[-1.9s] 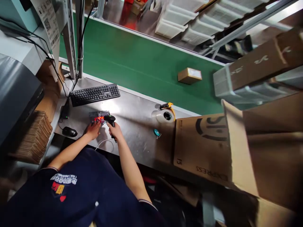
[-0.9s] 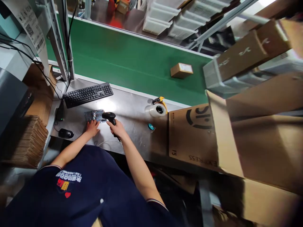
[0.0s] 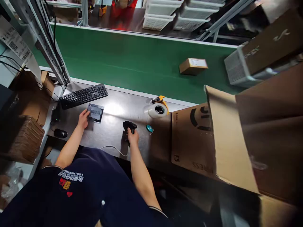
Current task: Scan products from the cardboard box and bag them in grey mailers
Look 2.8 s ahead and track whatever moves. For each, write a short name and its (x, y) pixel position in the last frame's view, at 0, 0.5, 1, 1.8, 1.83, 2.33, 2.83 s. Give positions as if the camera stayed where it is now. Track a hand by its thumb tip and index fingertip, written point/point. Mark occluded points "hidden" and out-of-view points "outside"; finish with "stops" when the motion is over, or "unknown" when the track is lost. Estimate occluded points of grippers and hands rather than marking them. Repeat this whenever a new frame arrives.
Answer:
black handheld barcode scanner: (124, 125) (130, 128) stops
black product in clear plastic bag: (95, 113) (108, 116) (115, 132) (121, 137) (121, 137) (118, 135) (114, 158)
left hand: (91, 110)/(91, 109) (103, 113)/(100, 109) (115, 136)/(112, 134) (115, 139)/(112, 138) (115, 139)/(111, 138) (112, 141)/(112, 138) (102, 152)/(94, 151)

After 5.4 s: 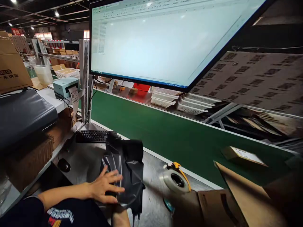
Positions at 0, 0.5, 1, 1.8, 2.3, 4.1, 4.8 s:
black handheld barcode scanner: (137, 189) (137, 189) (137, 189) (139, 188) (161, 212) stops
grey plastic mailer: (123, 172) (114, 171) (109, 176) (109, 174) (124, 170) (116, 161) (110, 174)
left hand: (117, 199)/(122, 188) (98, 170)/(97, 171) (89, 173)/(85, 175) (113, 186)/(118, 178) (109, 163)/(113, 161) (91, 166)/(97, 161) (72, 181)/(87, 174)

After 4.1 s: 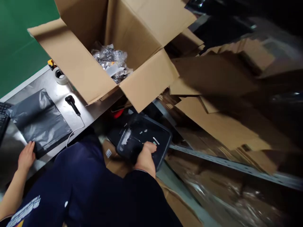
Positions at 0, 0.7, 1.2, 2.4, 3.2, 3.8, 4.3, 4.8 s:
grey plastic mailer: (40, 121) (44, 133) (44, 135) (46, 135) (44, 128) (49, 135) (43, 135) (38, 133)
left hand: (33, 153)/(33, 143) (43, 172)/(42, 155) (36, 163)/(39, 163) (56, 129)/(54, 121) (46, 152)/(45, 142) (50, 168)/(54, 157) (37, 154)/(42, 155) (26, 142)/(28, 145)

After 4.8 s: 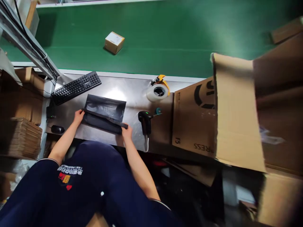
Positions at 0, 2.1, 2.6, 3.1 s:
white shipping label: hidden outside (85, 81) (101, 116)
left hand: (86, 109)/(85, 112) outside (90, 90)/(88, 91) (93, 116)/(93, 117)

